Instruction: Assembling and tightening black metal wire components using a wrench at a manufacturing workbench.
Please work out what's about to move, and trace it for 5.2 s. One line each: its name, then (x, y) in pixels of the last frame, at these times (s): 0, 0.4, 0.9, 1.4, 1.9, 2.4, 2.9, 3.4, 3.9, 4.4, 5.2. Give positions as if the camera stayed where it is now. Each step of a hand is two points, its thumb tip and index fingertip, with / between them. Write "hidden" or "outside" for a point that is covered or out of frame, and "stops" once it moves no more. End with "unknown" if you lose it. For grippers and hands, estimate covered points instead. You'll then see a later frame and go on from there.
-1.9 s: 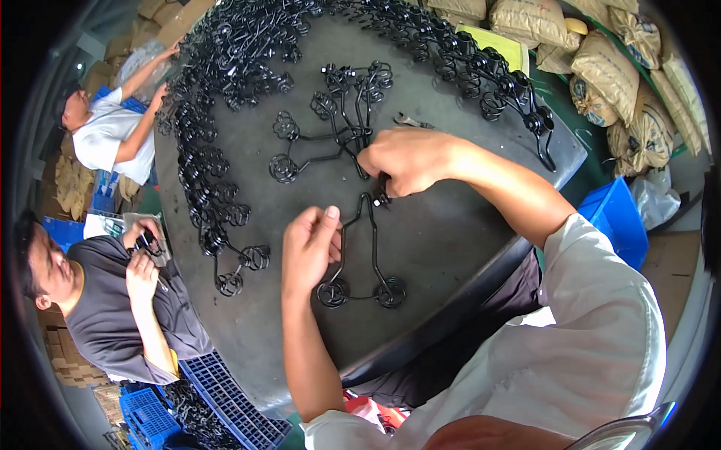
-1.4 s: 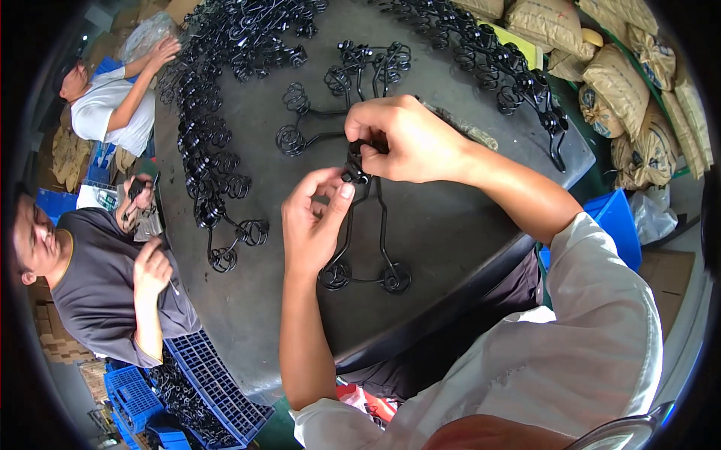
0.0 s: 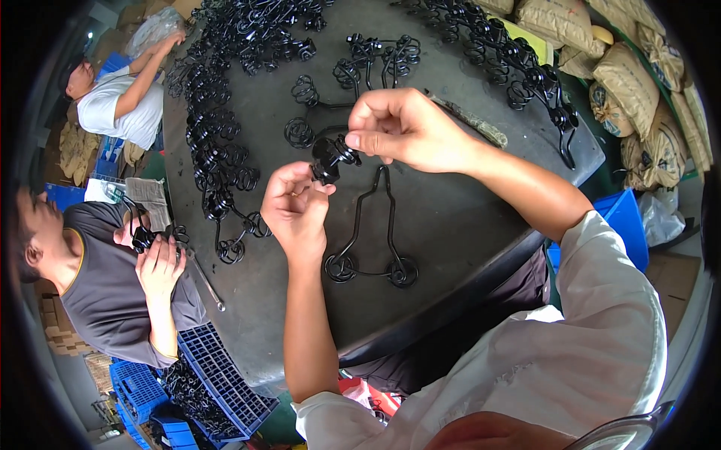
black metal seat clamp with bolt: (332, 157) (343, 148) (338, 149) (332, 147) (347, 165) (337, 155) (334, 189) (336, 180) (338, 183) (337, 184) (328, 182)
small black nut: (354, 145) (362, 138) (358, 138) (350, 133) (364, 151) (358, 145) (345, 184) (350, 178) (344, 180) (348, 178) (426, 163)
round black clamp washer plates: (347, 151) (357, 142) (352, 142) (345, 138) (360, 155) (352, 149) (341, 182) (344, 178) (343, 179) (343, 179) (335, 176)
left hand: (316, 179)/(310, 165) (328, 176)/(318, 163) (314, 172)/(321, 168) (308, 171)/(316, 167) (311, 169)/(334, 189) (300, 169)/(325, 178) (304, 168)/(336, 160) (320, 174)/(325, 155) (312, 169)/(337, 156) (311, 168)/(337, 157) (297, 167)/(324, 156)
right hand: (351, 142)/(359, 140) (366, 132)/(367, 132) (364, 132)/(363, 128) (354, 128)/(352, 126) (374, 151)/(367, 144) (364, 145)/(359, 137) (364, 178)/(360, 183) (349, 181)/(349, 167) (363, 181)/(356, 176) (361, 179)/(355, 169) (428, 163)/(427, 148)

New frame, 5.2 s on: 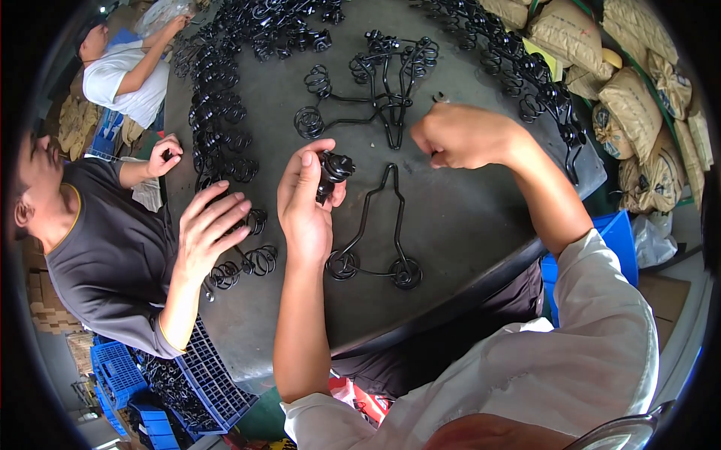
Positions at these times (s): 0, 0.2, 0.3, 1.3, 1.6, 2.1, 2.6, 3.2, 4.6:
black metal seat clamp with bolt: (335, 172) (338, 174) (343, 173) (350, 169) (346, 164) (343, 167) (331, 164) (327, 170) (352, 159)
round black clamp washer plates: (342, 166) (347, 169) (352, 169) (366, 162) (367, 155) (369, 157) (397, 139) (429, 181) (437, 189)
left hand: (305, 152)/(332, 145) (311, 154)/(336, 146) (316, 154)/(340, 146) (326, 156)/(343, 138) (342, 187)/(338, 128) (343, 192)/(335, 128) (328, 185)/(320, 128) (328, 192)/(319, 135) (362, 184)/(335, 140)
right hand: (435, 164)/(435, 149) (417, 173)/(415, 153) (397, 174)/(394, 150) (371, 174)/(358, 152) (375, 168)/(356, 143) (378, 172)/(357, 150) (401, 164)/(390, 137) (445, 185)/(431, 160) (371, 165)/(354, 138)

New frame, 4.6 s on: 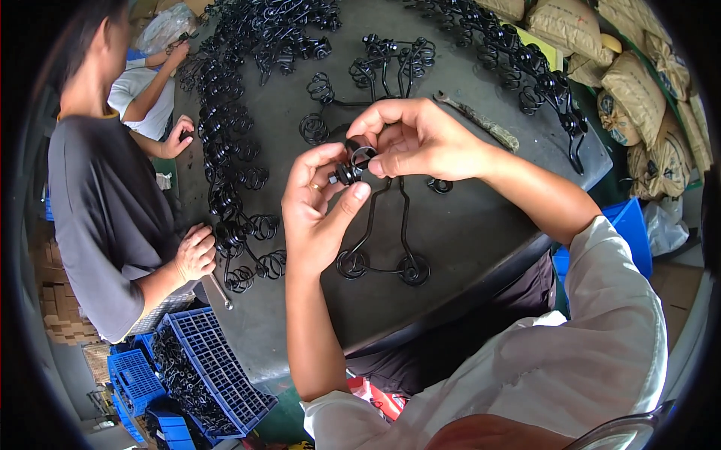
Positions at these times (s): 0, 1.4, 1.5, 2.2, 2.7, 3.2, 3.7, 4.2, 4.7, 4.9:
black metal seat clamp with bolt: (355, 162) (370, 163) (371, 164) (368, 160) (369, 168) (369, 157) (371, 152) (369, 161) stops
left hand: (366, 185)/(338, 144) (362, 188)/(348, 161) (362, 189)/(348, 162) (363, 191)/(351, 164) (361, 192)/(349, 164) (361, 183)/(347, 162) (359, 185)/(347, 160) (364, 188)/(351, 166) (365, 195)/(348, 175) (354, 191)/(339, 176)
right hand: (374, 166)/(356, 141) (361, 170)/(355, 153) (361, 170)/(354, 153) (362, 169)/(354, 155) (364, 173)/(352, 155) (365, 176)/(353, 148) (368, 173)/(352, 143) (367, 181)/(350, 158) (370, 184)/(349, 159) (369, 183)/(346, 150)

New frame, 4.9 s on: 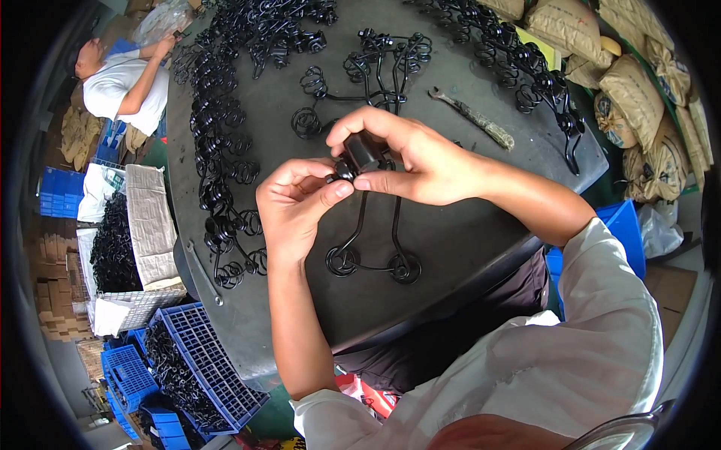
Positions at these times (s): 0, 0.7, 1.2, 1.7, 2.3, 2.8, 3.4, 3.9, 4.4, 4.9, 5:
black metal seat clamp with bolt: (357, 157) (352, 152) (350, 166) (357, 165) (364, 188) (367, 198) (366, 192) (367, 193) (374, 198) stops
left hand: (346, 187)/(331, 171) (339, 177)/(324, 160) (340, 184)/(331, 160) (350, 192)/(338, 165) (353, 218)/(350, 191) (355, 224)/(353, 202) (356, 217)/(347, 191) (369, 216)/(356, 195) (367, 222)/(353, 195) (364, 223)/(361, 197) (357, 220)/(359, 196)
right hand: (362, 179)/(339, 144) (370, 166)/(343, 127) (368, 177)/(347, 145) (370, 173)/(355, 144) (379, 199)/(365, 172) (383, 208)/(365, 182) (379, 202)/(371, 173) (383, 204)/(367, 176) (396, 210)/(380, 180) (397, 216)/(374, 191) (395, 214)/(371, 189)

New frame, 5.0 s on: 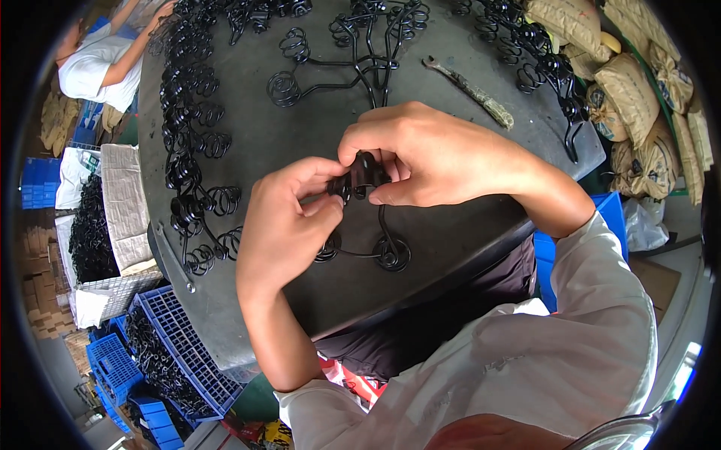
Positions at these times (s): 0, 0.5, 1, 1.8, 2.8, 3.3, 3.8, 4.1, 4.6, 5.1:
black metal seat clamp with bolt: (358, 179) (363, 179) (359, 177) (365, 176) (357, 184) (359, 184) (357, 185) (354, 185) (353, 186) (325, 227)
left hand: (337, 198)/(340, 171) (359, 202)/(350, 174) (353, 195)/(344, 173) (347, 196)/(343, 168) (345, 198)/(346, 167) (343, 202)/(346, 170) (347, 206)/(347, 173) (357, 203)/(348, 180) (354, 200)/(343, 184) (333, 238)/(313, 233)
right hand: (381, 192)/(355, 163) (385, 197)/(360, 167) (383, 195)/(365, 166) (397, 193)/(372, 164) (386, 188)/(367, 167) (384, 183)/(373, 163) (377, 198)/(364, 169) (378, 200)/(359, 169) (386, 197)/(364, 163) (369, 203)/(366, 188)

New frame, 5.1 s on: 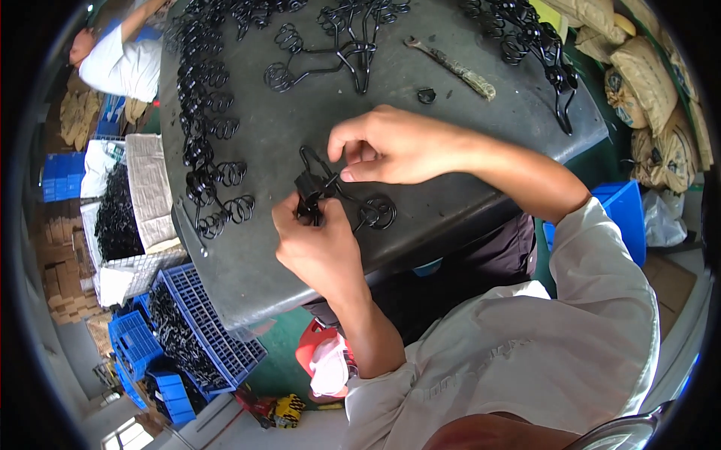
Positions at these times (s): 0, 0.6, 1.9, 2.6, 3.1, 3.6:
black wire saddle frame with two coil springs: (336, 193) (336, 207) (335, 208) stops
left hand: (319, 203)/(302, 199) (305, 217)/(295, 193) (297, 161)/(318, 170) (291, 170)/(308, 175) (287, 171)/(304, 179) (286, 172)/(303, 180)
right hand: (349, 172)/(348, 159) (336, 179)/(332, 179) (337, 178)/(332, 177) (337, 188)/(330, 175) (335, 188)/(331, 182) (336, 179)/(330, 166)

